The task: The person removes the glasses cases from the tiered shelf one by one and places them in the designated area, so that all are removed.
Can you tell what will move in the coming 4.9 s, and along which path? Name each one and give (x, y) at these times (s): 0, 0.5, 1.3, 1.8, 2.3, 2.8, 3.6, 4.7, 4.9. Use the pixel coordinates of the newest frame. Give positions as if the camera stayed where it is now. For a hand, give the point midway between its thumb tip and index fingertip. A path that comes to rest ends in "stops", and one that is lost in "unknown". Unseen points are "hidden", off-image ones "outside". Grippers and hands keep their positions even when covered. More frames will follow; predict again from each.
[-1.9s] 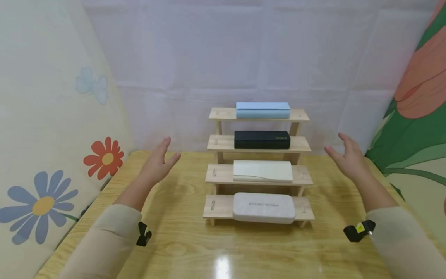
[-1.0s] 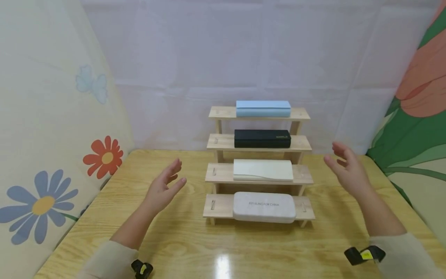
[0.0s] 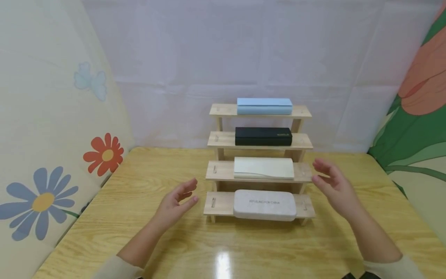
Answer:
white rounded glasses case with lettering: (265, 205) (265, 205) (265, 205) (265, 205) (265, 204) (265, 204) (265, 205) (277, 192) (283, 187)
left hand: (184, 188) (191, 199) (194, 204) stops
right hand: (297, 166) (288, 181) (276, 197) (270, 200) (263, 200) (257, 203) (257, 204) (270, 191) (276, 187)

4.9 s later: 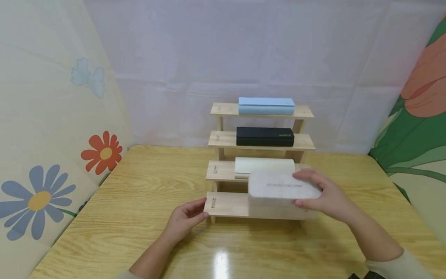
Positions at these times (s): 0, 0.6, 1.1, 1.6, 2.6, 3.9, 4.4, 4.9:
white rounded glasses case with lettering: (285, 188) (306, 174) (325, 167) (342, 166) (358, 179) (355, 194) stops
right hand: (277, 188) (299, 173) (318, 167) (333, 165) (350, 178) (349, 192) (347, 193) (345, 196)

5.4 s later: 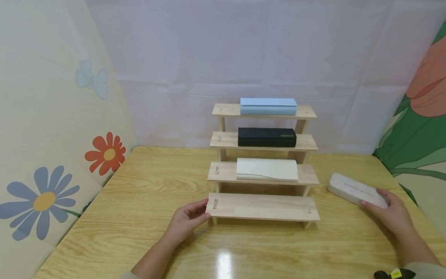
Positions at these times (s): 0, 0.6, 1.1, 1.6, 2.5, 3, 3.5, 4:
white rounded glasses case with lettering: (357, 192) (358, 188) (355, 181) (354, 177) stops
right hand: (354, 191) (359, 188) (357, 183) (356, 178) (356, 176) (352, 173) (346, 170) (336, 165)

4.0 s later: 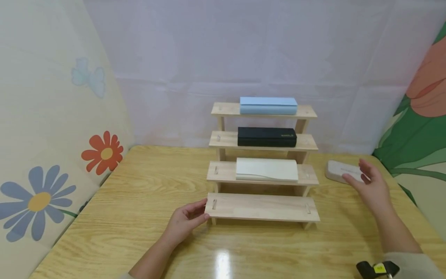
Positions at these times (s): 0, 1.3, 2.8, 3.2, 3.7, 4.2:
right hand: (336, 165) (314, 164) (283, 167) (279, 166) (273, 165) (269, 167)

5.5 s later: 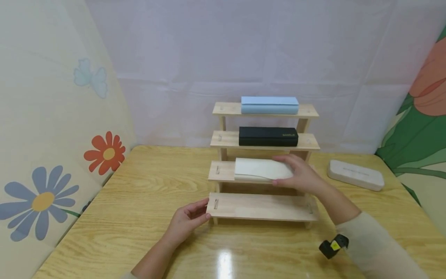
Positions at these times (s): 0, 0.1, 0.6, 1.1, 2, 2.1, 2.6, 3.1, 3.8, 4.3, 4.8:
cream glasses case with flap: (266, 170) (265, 170) (266, 170) (268, 171) (284, 163) (287, 162) (300, 158) (314, 156) (334, 155) (353, 154) (367, 158)
right hand: (258, 169) (257, 169) (257, 169) (259, 170) (275, 162) (277, 161) (291, 158) (305, 156) (327, 156) (345, 156) (360, 159)

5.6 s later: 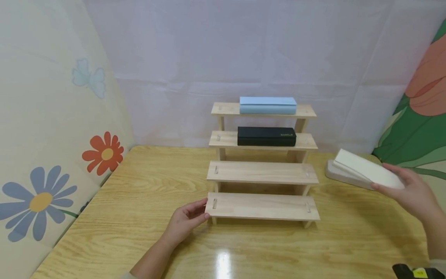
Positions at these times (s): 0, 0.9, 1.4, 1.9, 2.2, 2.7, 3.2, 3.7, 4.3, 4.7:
cream glasses case with flap: (369, 171) (359, 183) (353, 189) (351, 191) (350, 191) (350, 192) (350, 192) (354, 191) stops
right hand: (360, 172) (352, 184) (344, 190) (343, 192) (342, 192) (341, 192) (343, 193) (350, 190) (362, 192) (362, 191)

